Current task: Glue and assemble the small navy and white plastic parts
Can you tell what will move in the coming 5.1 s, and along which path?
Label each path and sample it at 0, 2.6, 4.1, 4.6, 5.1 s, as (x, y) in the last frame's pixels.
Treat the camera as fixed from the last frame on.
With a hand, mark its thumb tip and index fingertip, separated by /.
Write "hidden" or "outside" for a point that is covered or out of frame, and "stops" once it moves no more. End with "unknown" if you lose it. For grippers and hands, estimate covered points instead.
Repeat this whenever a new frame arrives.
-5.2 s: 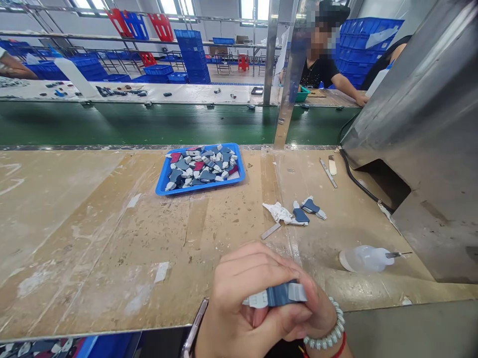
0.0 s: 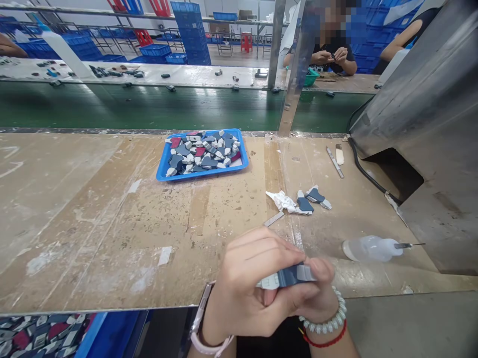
navy and white plastic part with maroon panel: (304, 204) (304, 204) hidden (305, 207) (318, 214)
left hand: (332, 301)/(315, 272) (338, 302)/(317, 258) outside (302, 214)/(311, 204) (331, 221)/(316, 215)

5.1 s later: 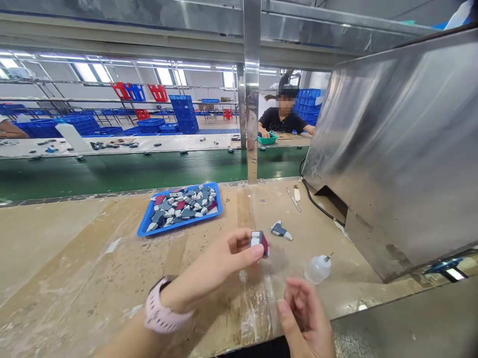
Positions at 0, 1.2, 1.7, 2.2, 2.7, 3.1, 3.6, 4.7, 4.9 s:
navy and white plastic part with maroon panel: (259, 244) (219, 324) (216, 337) (208, 328) (213, 339) (218, 337) (217, 339) (216, 332) (219, 320)
left hand: (269, 247)/(270, 247) (205, 303)/(229, 314) (207, 323)/(225, 337) (206, 337)/(218, 310) (214, 324)/(228, 313) (221, 318)/(231, 314) (218, 323)/(227, 320) (209, 329)/(218, 314) (212, 325)/(217, 312)
right hand: (281, 298)/(281, 286) (233, 339)/(232, 326) (234, 342)/(229, 338) outside/(217, 336) (223, 324)/(226, 338) (227, 318)/(229, 332) (226, 323)/(230, 334) (216, 341)/(219, 327) (225, 340)/(215, 321)

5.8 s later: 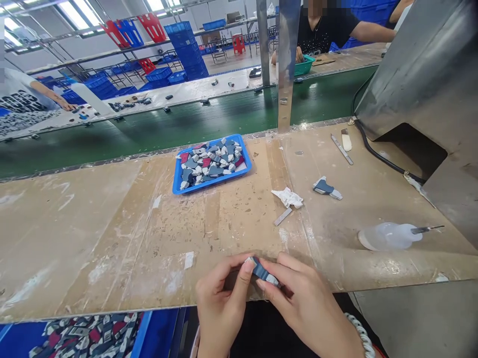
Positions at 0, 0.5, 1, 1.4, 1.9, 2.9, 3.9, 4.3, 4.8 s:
navy and white plastic part with maroon panel: (261, 271) (261, 270) (263, 268) (264, 272) (264, 276) (264, 282) (278, 329) outside (296, 351)
left hand: (249, 264)/(252, 260) (249, 265)/(253, 260) (250, 275)/(258, 259) (245, 276)/(259, 267) (254, 275)/(258, 267) (246, 282)/(251, 275) outside/(286, 300) outside/(299, 331) outside/(300, 310)
right hand: (264, 277)/(255, 277) (265, 276)/(254, 270) (265, 276)/(257, 273) (265, 277)/(255, 272) (263, 278)/(257, 274) (256, 300)/(256, 267) (285, 340)/(259, 332) outside (303, 335)/outside

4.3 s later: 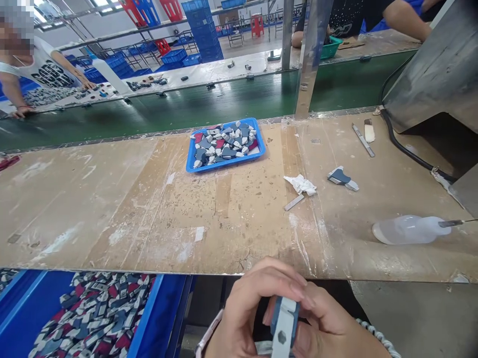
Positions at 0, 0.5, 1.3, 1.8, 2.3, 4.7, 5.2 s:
navy and white plastic part with maroon panel: (284, 324) (302, 319) (288, 298) (294, 296) (290, 298) hidden hidden
left hand: outside/(308, 300) outside/(310, 283) (277, 299)/(297, 270) (273, 287)/(290, 265) (270, 278)/(286, 269) (243, 138)/(241, 122) (350, 169)/(330, 165)
right hand: (290, 340)/(281, 330) (312, 305)/(277, 333) (298, 288)/(272, 317) (297, 274)/(277, 331) (288, 303)/(289, 284) unknown

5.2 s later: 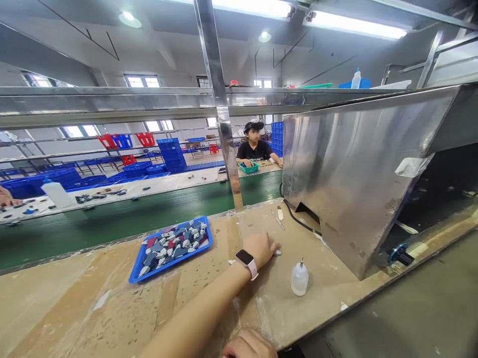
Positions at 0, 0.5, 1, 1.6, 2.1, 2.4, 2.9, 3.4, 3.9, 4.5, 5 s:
navy and white plastic part with maroon panel: (274, 249) (254, 272) (236, 329) (233, 336) (239, 338) (241, 357) outside outside outside outside outside
left hand: (277, 244)/(266, 243) (247, 265)/(247, 270) (224, 332)/(234, 315) (220, 342)/(228, 325) outside/(228, 329) outside/(228, 346) outside outside outside outside/(215, 356) outside

